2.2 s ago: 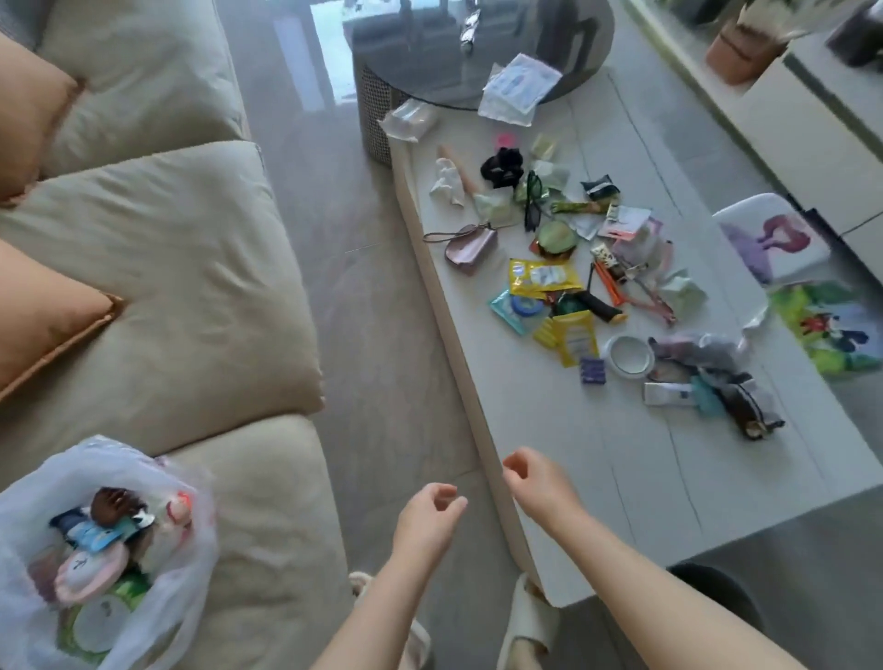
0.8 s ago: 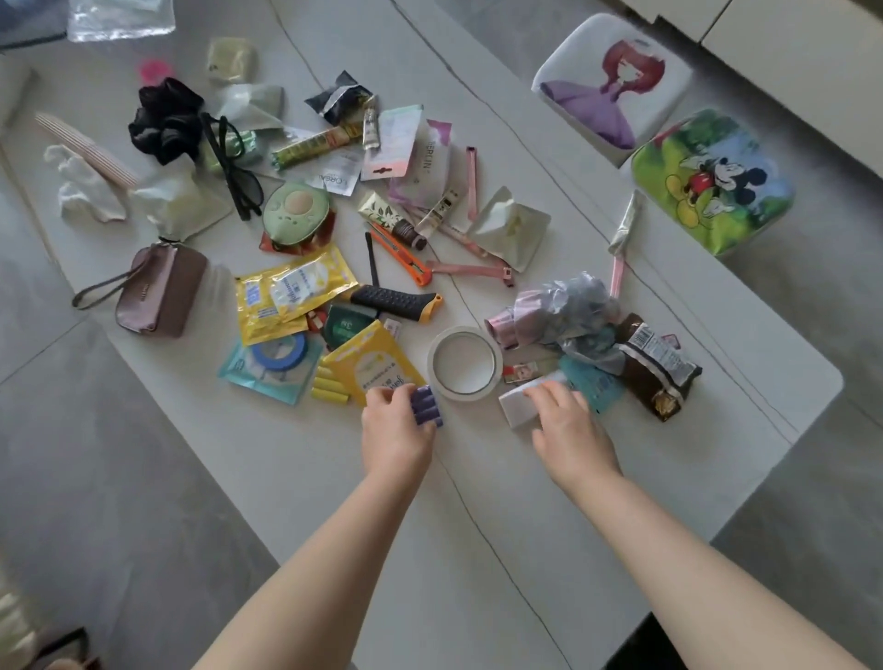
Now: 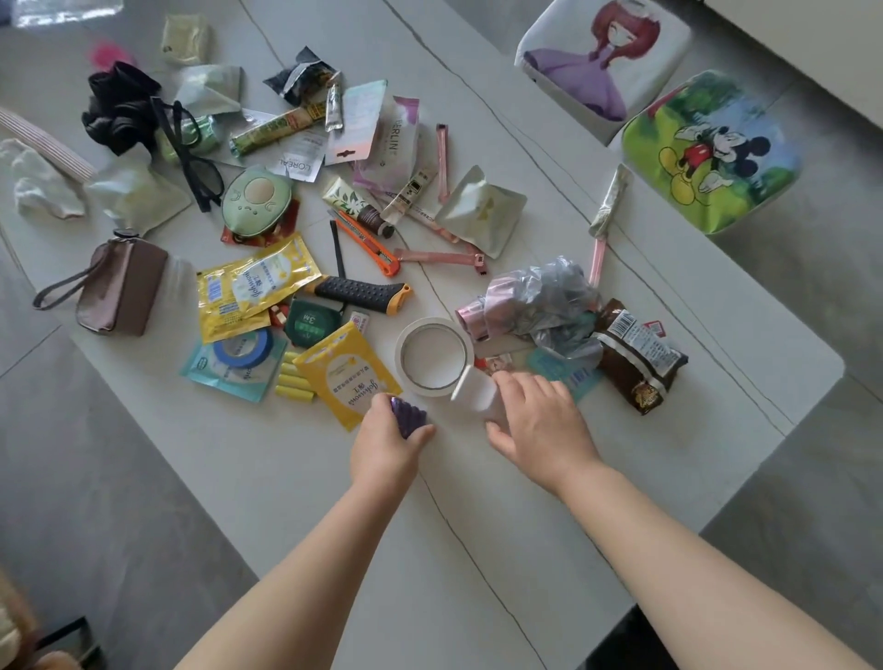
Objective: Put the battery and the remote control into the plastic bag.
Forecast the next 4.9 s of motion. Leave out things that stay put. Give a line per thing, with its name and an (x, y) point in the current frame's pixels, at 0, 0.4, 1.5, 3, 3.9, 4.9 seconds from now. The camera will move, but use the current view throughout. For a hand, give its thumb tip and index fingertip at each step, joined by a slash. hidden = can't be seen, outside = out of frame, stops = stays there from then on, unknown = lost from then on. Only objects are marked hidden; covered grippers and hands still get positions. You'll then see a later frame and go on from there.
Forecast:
purple battery pack: (407, 416) (501, 408) (464, 587) outside (241, 581) outside
small gold and white remote control: (481, 395) (568, 422) (536, 514) (193, 628) (221, 563) outside
small clear tube with red label: (498, 363) (490, 391) (457, 510) (113, 656) hidden hidden
left hand: (430, 423)/(400, 415) (519, 350)/(503, 377) (460, 510)/(471, 553) (135, 647)/(158, 669) (206, 577)/(217, 587) outside
right hand: (488, 426)/(497, 387) (582, 416)/(551, 401) (532, 502)/(512, 494) (177, 639)/(190, 617) (216, 568)/(214, 557) outside

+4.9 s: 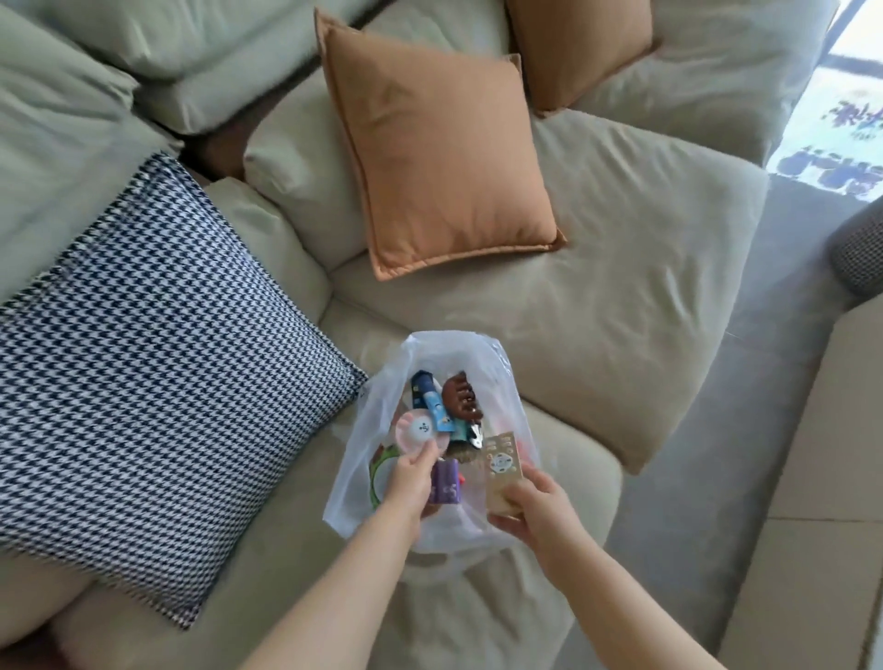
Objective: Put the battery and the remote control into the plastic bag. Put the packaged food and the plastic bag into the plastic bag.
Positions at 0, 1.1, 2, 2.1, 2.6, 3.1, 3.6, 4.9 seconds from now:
small gold and white remote control: (502, 471) (449, 395) stops
white plastic shopping bag: (435, 449) (443, 449) (401, 438) (416, 439) stops
left hand: (440, 438)/(448, 458) (365, 418)/(365, 433) (554, 483)/(556, 451) (631, 536)/(628, 514) outside outside outside outside
right hand: (503, 496)/(494, 471) (498, 436)/(505, 420) (669, 557)/(661, 515) (746, 614)/(730, 563) outside outside outside outside

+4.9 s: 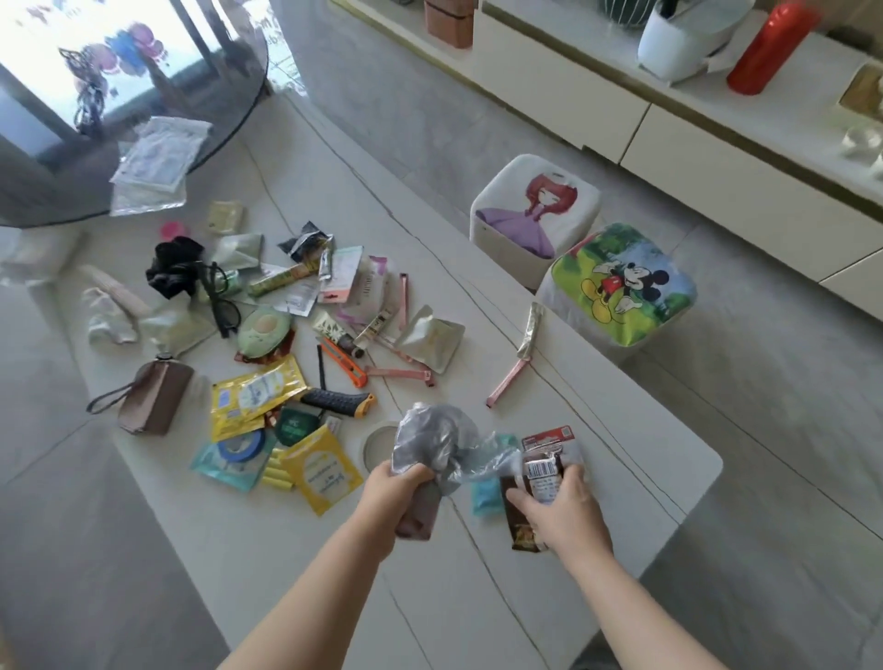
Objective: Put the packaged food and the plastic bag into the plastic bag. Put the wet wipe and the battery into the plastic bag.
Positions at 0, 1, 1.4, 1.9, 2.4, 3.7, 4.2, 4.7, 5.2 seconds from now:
crumpled clear plastic bag with pink contents: (430, 453) outside outside outside outside outside stops
brown snack packet: (535, 495) outside outside outside outside hidden hidden hidden hidden
left hand: (440, 469)/(429, 467) outside outside outside outside outside outside (451, 533)/(450, 557) (488, 463)/(459, 445)
right hand: (510, 486)/(553, 475) outside outside outside outside outside outside/(431, 651) (557, 530)/(568, 502) (526, 464)/(561, 430)

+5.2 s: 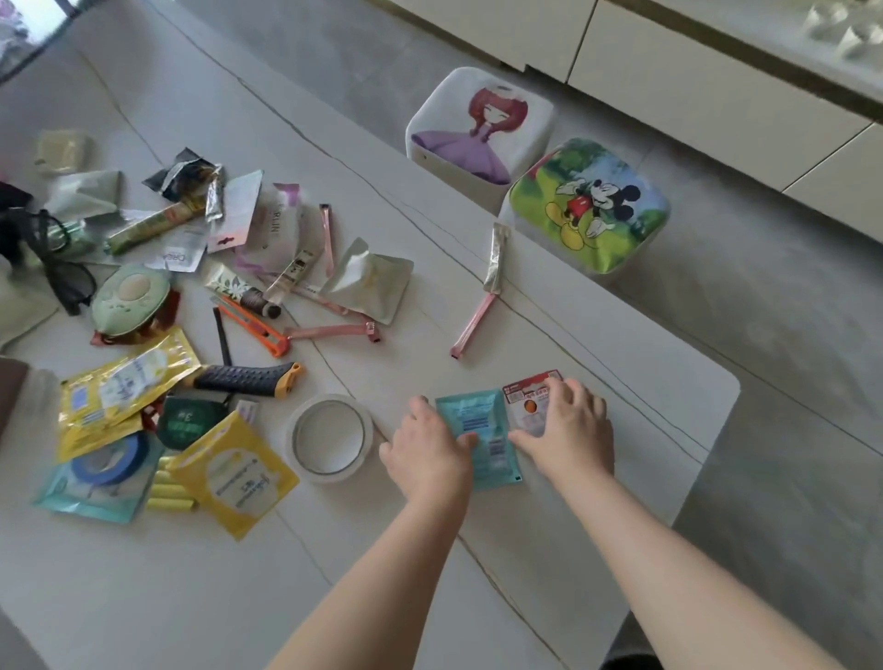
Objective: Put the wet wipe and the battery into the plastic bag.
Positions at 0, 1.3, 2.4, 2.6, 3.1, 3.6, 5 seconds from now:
teal wet wipe packet: (480, 437) (441, 414) (450, 402) (447, 396) (353, 499) outside hidden
red carded battery pack: (533, 402) (517, 262) (456, 267) (484, 290) (443, 462) outside hidden
pink folding eyebrow razor: (472, 325) (433, 355) (434, 354) (429, 351) (302, 423) outside hidden
slim silver sachet: (495, 258) (495, 258) (490, 327) (489, 342) hidden hidden hidden
left hand: (467, 428)/(426, 411) (417, 388)/(407, 384) (434, 384)/(407, 385) (431, 383)/(405, 385) (338, 506)/(349, 493) outside unknown
right hand: (514, 421)/(552, 372) (518, 261)/(526, 266) (454, 265)/(471, 252) (481, 290)/(496, 284) (437, 493)/(442, 444) outside unknown

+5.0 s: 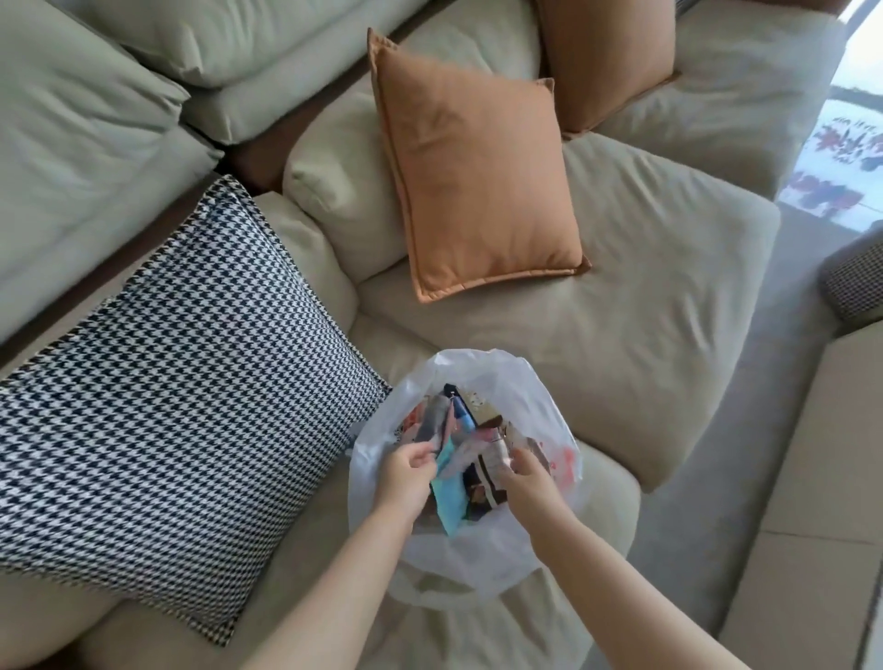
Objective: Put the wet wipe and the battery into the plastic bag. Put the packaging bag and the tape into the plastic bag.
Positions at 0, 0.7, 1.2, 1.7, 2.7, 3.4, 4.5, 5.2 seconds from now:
red carded battery pack: (477, 448) (464, 432) stops
left hand: (431, 460)/(433, 444) (705, 579)/(701, 561) outside outside outside outside outside outside
right hand: (499, 465)/(495, 450) (769, 591)/(752, 568) outside outside outside outside outside outside

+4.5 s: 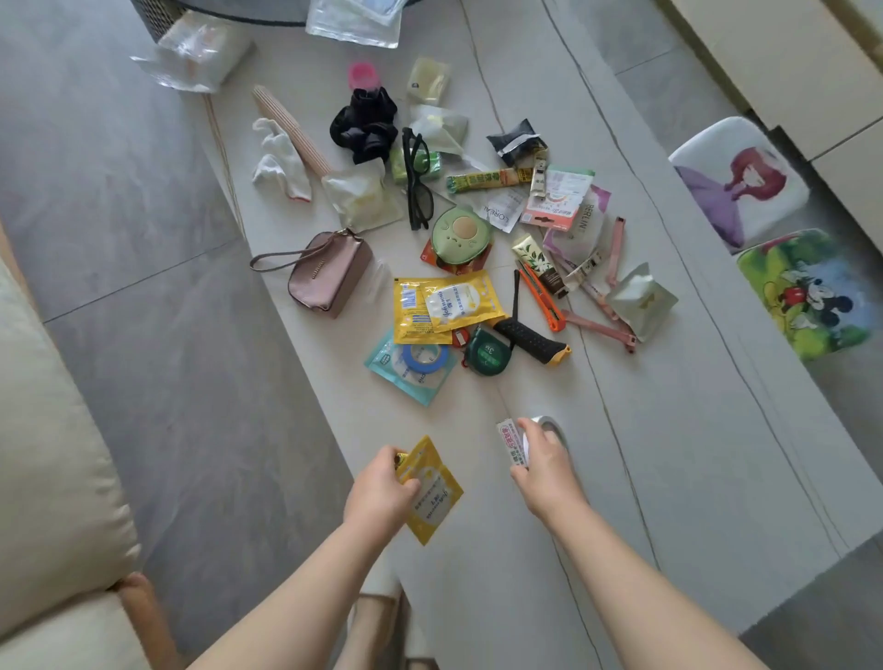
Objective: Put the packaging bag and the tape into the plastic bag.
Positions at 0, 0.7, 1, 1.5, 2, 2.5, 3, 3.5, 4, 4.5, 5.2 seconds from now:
yellow wipe packet: (428, 490) outside outside hidden outside outside outside hidden hidden hidden hidden
white tape roll: (546, 434) (174, 655) outside outside outside outside outside hidden hidden hidden hidden
small clear labelled case: (512, 442) outside outside hidden outside outside outside hidden hidden hidden hidden
yellow wipe packet: (413, 314) (413, 314) (413, 314) (413, 314) (413, 314) (413, 314) (413, 314) (413, 314) (413, 314) (413, 312) (366, 308)
left hand: (413, 472)/(408, 457) outside outside outside outside outside outside (185, 617)/(199, 591) (395, 429)/(394, 423) (413, 310)/(394, 296) (346, 295)/(361, 291)
right hand: (517, 460)/(515, 417) outside/(186, 608) outside outside outside outside outside (323, 508)/(321, 492) (519, 423)/(506, 416) (473, 301)/(493, 287) (454, 285)/(453, 275)

